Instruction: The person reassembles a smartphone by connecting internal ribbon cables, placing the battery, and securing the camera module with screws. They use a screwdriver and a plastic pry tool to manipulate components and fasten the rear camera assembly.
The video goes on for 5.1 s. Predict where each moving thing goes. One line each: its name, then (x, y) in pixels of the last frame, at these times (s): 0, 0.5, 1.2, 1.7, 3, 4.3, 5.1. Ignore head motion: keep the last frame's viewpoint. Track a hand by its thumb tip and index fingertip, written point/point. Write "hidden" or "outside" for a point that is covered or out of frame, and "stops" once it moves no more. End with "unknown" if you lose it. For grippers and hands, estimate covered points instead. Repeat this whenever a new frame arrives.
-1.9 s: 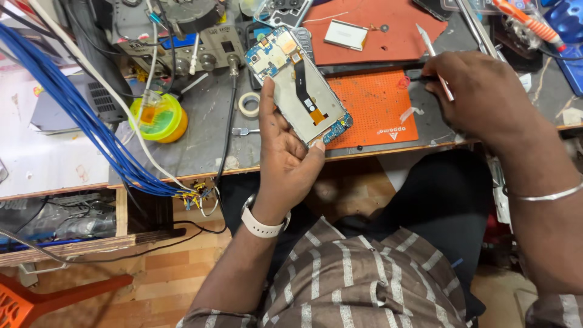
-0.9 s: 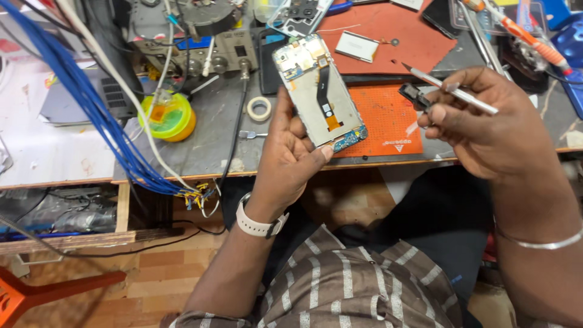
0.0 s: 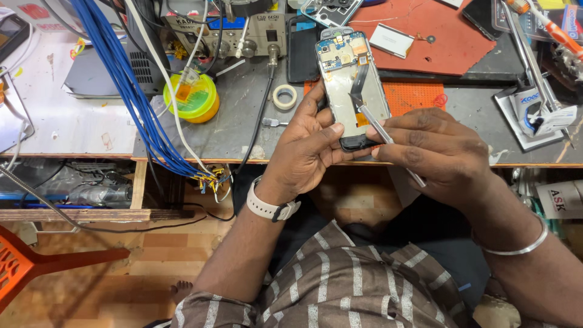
silver craft knife: (390, 142) (384, 141) (421, 118) (420, 117) (426, 118) (416, 113) (417, 115)
black plastic speaker cover: (357, 142) (361, 143) (373, 144) (369, 143) (374, 144) (367, 142) (373, 144)
left hand: (339, 127)/(331, 76) (344, 140)/(332, 77) (349, 143)/(331, 79) (343, 135)/(333, 80) (354, 150)/(318, 78) (366, 142)/(320, 77) (371, 144)/(325, 77)
right hand: (379, 148)/(378, 149) (385, 151)/(377, 150) (399, 144)/(406, 131) (398, 141)/(405, 129) (399, 133)/(414, 117) (395, 133)/(409, 111) (401, 125)/(409, 114)

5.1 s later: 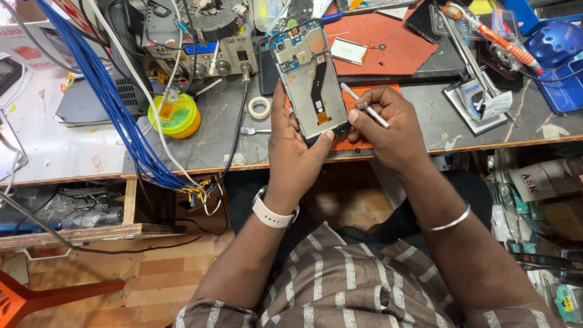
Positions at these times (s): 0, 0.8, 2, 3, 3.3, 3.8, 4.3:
opened smartphone: (310, 84) (314, 86) (333, 93) (321, 88) stops
silver craft knife: (365, 106) (370, 110) (379, 107) (371, 110) (375, 109) (370, 112) (371, 111)
black plastic speaker cover: (332, 134) (332, 138) (338, 149) (334, 141) stops
left hand: (329, 133)/(281, 77) (328, 139)/(283, 80) (334, 145)/(301, 79) (330, 141)/(290, 80) stops
right hand: (354, 116)/(359, 106) (351, 121)/(362, 111) (362, 104)/(355, 105) (354, 127)/(352, 107) (363, 114)/(354, 105) (358, 127)/(351, 107) (355, 129)/(351, 106)

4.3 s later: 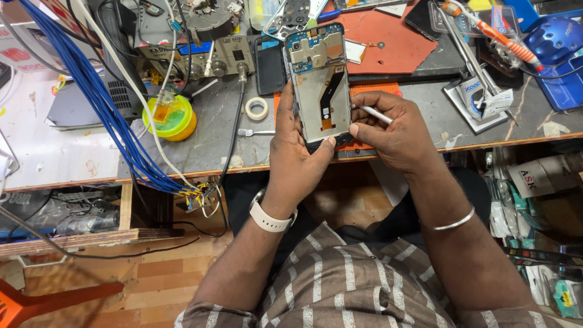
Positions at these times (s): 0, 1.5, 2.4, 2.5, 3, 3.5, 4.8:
opened smartphone: (319, 87) (332, 94) (318, 89) (318, 88) (313, 95) (313, 113) (321, 122)
silver craft knife: (370, 110) (382, 112) (355, 104) (356, 105) (354, 102) (401, 57) (401, 52)
black plastic speaker cover: (332, 141) (336, 150) (332, 142) (332, 141) (333, 145) (329, 160) (334, 171)
left hand: (330, 142)/(288, 79) (333, 145)/(302, 80) (329, 141)/(291, 78) (328, 140)/(292, 80) (322, 116)/(322, 103) (320, 127)/(314, 102) (325, 125)/(322, 115)
right hand: (354, 128)/(350, 105) (364, 98)/(354, 116) (349, 127)/(340, 89) (349, 128)/(340, 89) (349, 125)/(341, 90) (381, 68)/(393, 41) (336, 100)/(336, 92)

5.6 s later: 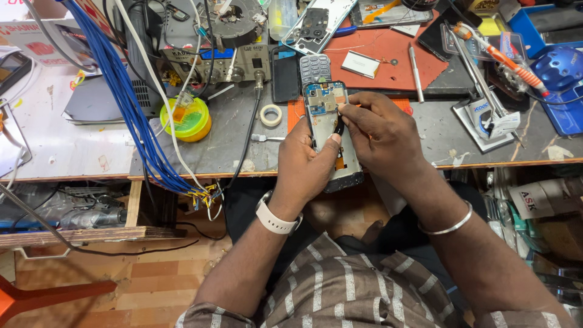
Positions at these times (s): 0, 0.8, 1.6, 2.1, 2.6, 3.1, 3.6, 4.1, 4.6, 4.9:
left hand: (336, 137)/(334, 120) (336, 136)/(334, 119) (335, 129)/(334, 111) (339, 138)/(336, 124) (340, 134)/(337, 119) (341, 137)/(338, 116) (345, 124)/(332, 111) (346, 122)/(334, 114) (354, 120)/(334, 115) (355, 116)/(330, 110)
right hand: (345, 119)/(341, 107) (345, 116)/(344, 106) (349, 107)/(349, 84) (348, 107)/(345, 87) (346, 124)/(349, 78) (351, 117)/(346, 98) (351, 116)/(346, 103) (353, 111)/(345, 105) stops

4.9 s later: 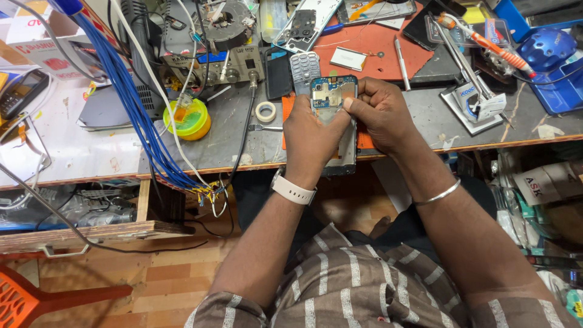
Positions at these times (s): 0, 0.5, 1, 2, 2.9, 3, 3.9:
black plastic speaker cover: (338, 170) (336, 171) (335, 172) (355, 164) (354, 161) stops
Infinix phone battery: (471, 110) (471, 110) (471, 110) (470, 106) (457, 98) (430, 105) (339, 127)
left hand: (347, 108)/(323, 104) (344, 118)/(323, 99) (339, 107)/(321, 100) (329, 136)/(320, 98) (325, 138)/(318, 89) (325, 137)/(319, 91) (326, 126)/(319, 94)
right hand: (347, 103)/(342, 99) (346, 101)/(341, 97) (335, 98)/(331, 96) (465, 127)/(487, 114) (474, 115)/(469, 95) (449, 122)/(444, 98) (365, 138)/(371, 114)

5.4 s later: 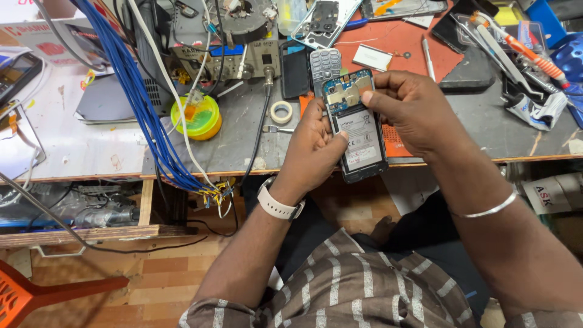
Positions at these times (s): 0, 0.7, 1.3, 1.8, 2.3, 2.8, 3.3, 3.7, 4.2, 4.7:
left hand: (346, 134)/(344, 97) (344, 138)/(343, 101) (345, 136)/(344, 102) (345, 138)/(347, 102) (347, 137)/(347, 101) (345, 141)/(347, 103) (345, 138)/(347, 100) (344, 126)/(347, 106) (339, 119)/(348, 107) (339, 122)/(345, 110)
right hand: (366, 98)/(359, 88) (365, 102)/(360, 92) (369, 100)/(359, 93) (373, 100)/(366, 97) (370, 106)/(363, 100) (367, 107)/(361, 99) (372, 104)/(362, 99) (369, 108)/(361, 99) (366, 108)/(360, 100) (366, 111)/(359, 104)

